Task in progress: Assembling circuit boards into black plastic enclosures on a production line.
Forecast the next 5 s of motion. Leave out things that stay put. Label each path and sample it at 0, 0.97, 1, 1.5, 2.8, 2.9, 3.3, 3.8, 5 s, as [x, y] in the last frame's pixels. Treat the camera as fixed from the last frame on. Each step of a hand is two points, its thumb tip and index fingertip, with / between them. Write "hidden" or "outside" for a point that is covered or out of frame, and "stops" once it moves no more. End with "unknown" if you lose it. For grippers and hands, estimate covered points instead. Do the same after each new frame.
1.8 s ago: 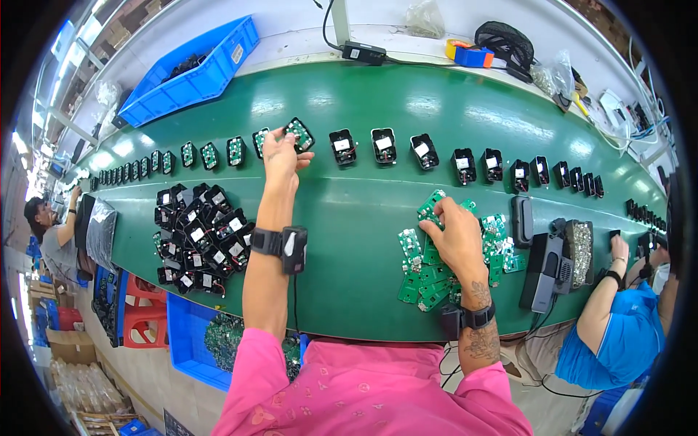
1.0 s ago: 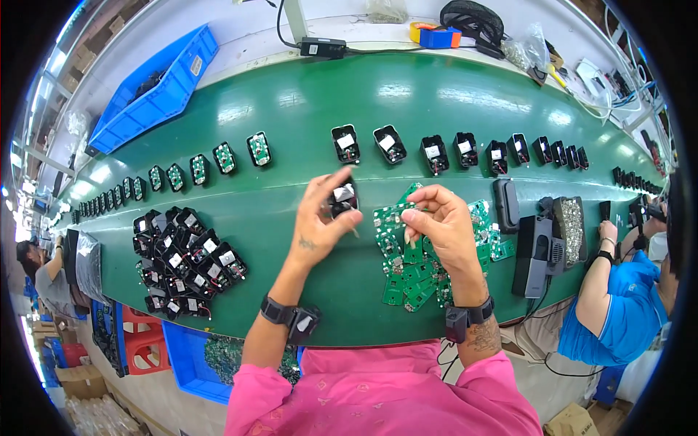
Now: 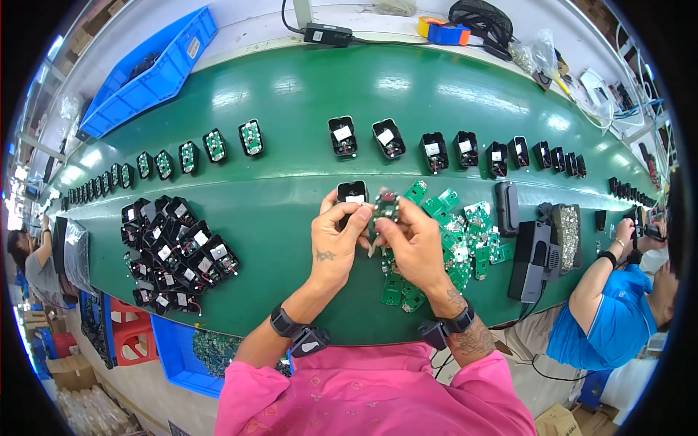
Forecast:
black plastic enclosure: [352, 202] [368, 205] [368, 205] [383, 219] [369, 200] [371, 201] [374, 206] [374, 212] [366, 204]
green circuit board: [386, 211] [376, 222] [375, 222] [375, 229] [375, 220] [375, 219] [375, 222] [378, 227] [373, 228]
left hand: [366, 210]/[371, 209] [381, 236]/[359, 182] [382, 237]/[360, 182] [385, 237]/[382, 201] [370, 227]/[362, 191] [370, 228]/[366, 194] [370, 231]/[376, 198] [365, 233]/[376, 205] [363, 227]/[352, 189]
right hand: [378, 222]/[379, 201] [390, 219]/[391, 209] [389, 220]/[391, 208] [379, 231]/[377, 218] [384, 230]/[386, 228] [383, 230]/[386, 230] [382, 234]/[386, 233] [382, 234]/[386, 232] [384, 231]/[378, 226]

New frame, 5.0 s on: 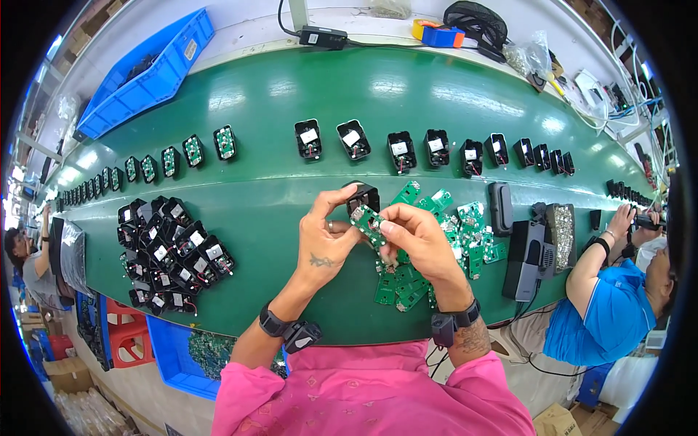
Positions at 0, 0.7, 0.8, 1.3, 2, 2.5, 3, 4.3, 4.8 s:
black plastic enclosure: [363, 201] [369, 209] [370, 210] [370, 206] [366, 214] [366, 216] [367, 217] [400, 266] [322, 186]
green circuit board: [370, 225] [384, 225] [381, 237] [369, 221] [367, 214] [366, 214] [367, 216] hidden [325, 186]
left hand: [360, 224]/[348, 186] [368, 234]/[359, 195] [368, 234]/[360, 196] [363, 222]/[361, 190] [361, 215]/[359, 190] [358, 212]/[361, 193] [360, 214]/[360, 196] [375, 256]/[380, 243] [298, 174]/[302, 158]
right hand: [380, 228]/[374, 223] [392, 215]/[391, 218] [386, 220]/[387, 228] [371, 238]/[370, 247] [375, 228]/[381, 232] [371, 230]/[372, 187] [372, 225]/[369, 192] [384, 259]/[392, 250] [391, 222]/[407, 183]

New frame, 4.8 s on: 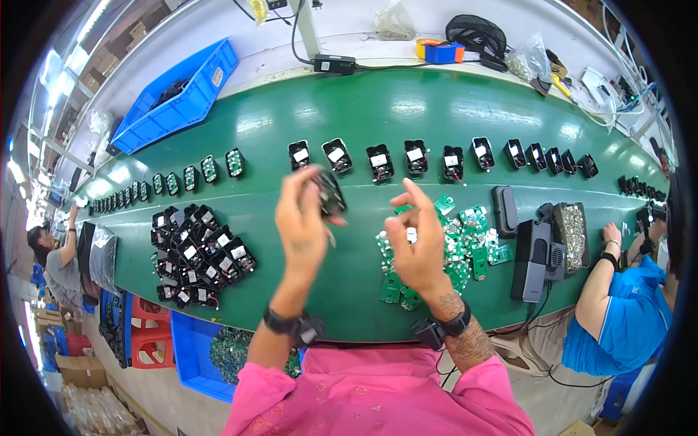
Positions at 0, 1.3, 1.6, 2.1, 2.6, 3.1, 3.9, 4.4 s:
black plastic enclosure: [328, 194] [246, 160] stops
black plastic enclosure: [299, 156] [331, 204] [342, 222] [341, 222] [342, 212] [353, 219] [345, 210] [348, 212]
green circuit board: [330, 194] [246, 160] stops
green circuit board: hidden [380, 232] [373, 218] [361, 217] [359, 225] stops
left hand: [309, 184]/[312, 171] [340, 214]/[341, 186] [356, 219]/[367, 209] [357, 226]/[363, 215] [361, 232]/[343, 189] [370, 234]/[361, 198] [356, 232]/[350, 202] [355, 234]/[356, 206]
right hand: [389, 224]/[403, 189] [389, 224]/[383, 218] [386, 206]/[383, 204] [370, 206]/[372, 207] [369, 220]/[376, 217] [366, 226]/[363, 222] [365, 236]/[369, 234] [367, 236]/[370, 235]

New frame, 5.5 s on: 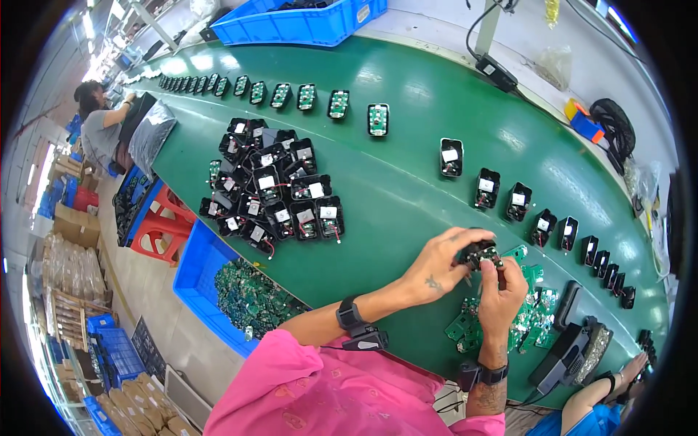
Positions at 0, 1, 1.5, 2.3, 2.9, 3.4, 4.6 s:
black plastic enclosure: [477, 251] [495, 254] [493, 258] [447, 158] [457, 146] stops
black plastic enclosure: [450, 158] [450, 158] [450, 158] [450, 158] [450, 158] [472, 219] [488, 268]
green circuit board: [485, 259] [495, 257] [495, 255] [448, 157] [458, 145] stops
green circuit board: hidden [517, 257] [517, 257] [517, 257] [508, 256] [491, 266] [481, 258]
left hand: [466, 268]/[491, 237] [467, 259]/[482, 228] [467, 248]/[473, 236] [391, 129]/[394, 121] [422, 165]/[432, 120] [460, 221]/[471, 196] [483, 268]/[488, 240]
right hand: [488, 263]/[491, 270] [482, 261]/[485, 276] [475, 259]/[487, 231] [523, 252]/[536, 236] [499, 264]/[518, 249] [514, 262]/[505, 262] [500, 259]/[499, 258]

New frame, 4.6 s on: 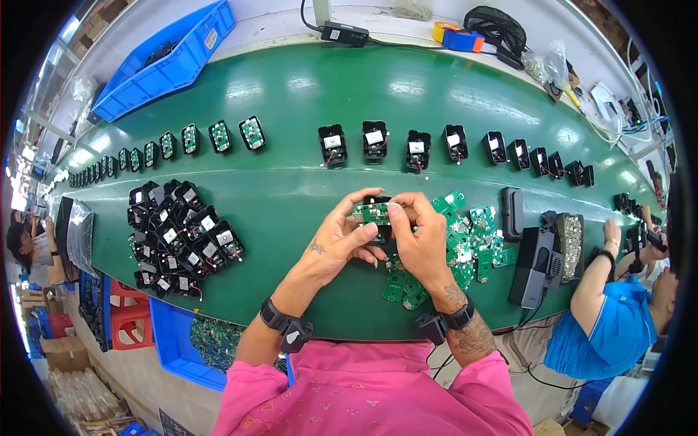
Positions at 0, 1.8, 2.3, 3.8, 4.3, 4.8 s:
black plastic enclosure: [376, 221] [367, 201] [368, 207] [374, 216] [265, 139] [262, 131]
green circuit board: [373, 214] [371, 206] [378, 204] [375, 212] [264, 139] [262, 130]
left hand: [375, 224]/[375, 193] [366, 217]/[364, 180] [367, 230]/[365, 186] [367, 211]/[370, 194] [262, 138]/[263, 126] [289, 151]/[299, 109]
right hand: [393, 206]/[393, 205] [377, 222]/[383, 221] [391, 209]/[390, 217] [379, 214]/[376, 190] [419, 196]/[420, 190] [394, 262]/[397, 235]

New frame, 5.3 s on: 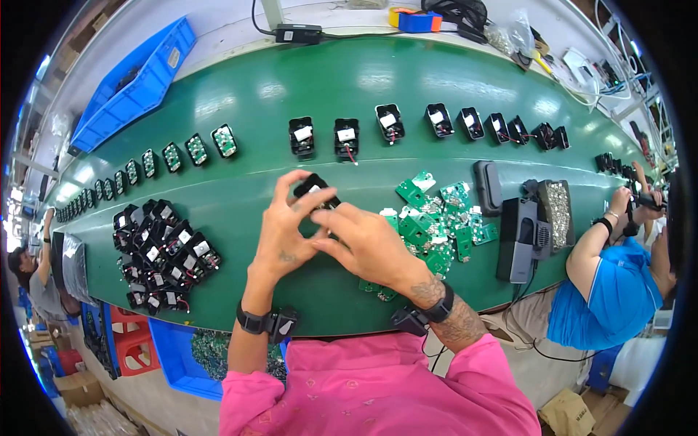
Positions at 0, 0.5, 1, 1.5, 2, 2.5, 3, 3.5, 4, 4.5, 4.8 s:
black plastic enclosure: [316, 193] [320, 203] [321, 211] [323, 212] [329, 218] [327, 209] [335, 212] [324, 202] [319, 200] [326, 201] [329, 203]
green circuit board: [410, 193] [414, 193] [378, 201] [338, 210] [333, 217] [338, 218] [330, 222] [328, 210] [331, 213] [334, 218] [343, 218]
left hand: [322, 224]/[327, 190] [327, 221]/[336, 217] [334, 216]/[342, 233] [335, 216]/[343, 214] [339, 221]/[348, 214] [344, 229]/[344, 194] [345, 226]/[343, 189] [339, 219]/[332, 185] [331, 222]/[334, 193] [334, 224]/[338, 196] [337, 225]/[348, 199]
right hand: [323, 241]/[322, 216] [415, 192]/[422, 174] [392, 193]/[384, 176] [360, 209]/[367, 226] [351, 213]/[363, 230] [355, 213]/[366, 220] [346, 223]/[340, 212] [344, 216]/[341, 210] [347, 225]/[349, 224] [350, 226]/[355, 226] [353, 224]/[358, 225]

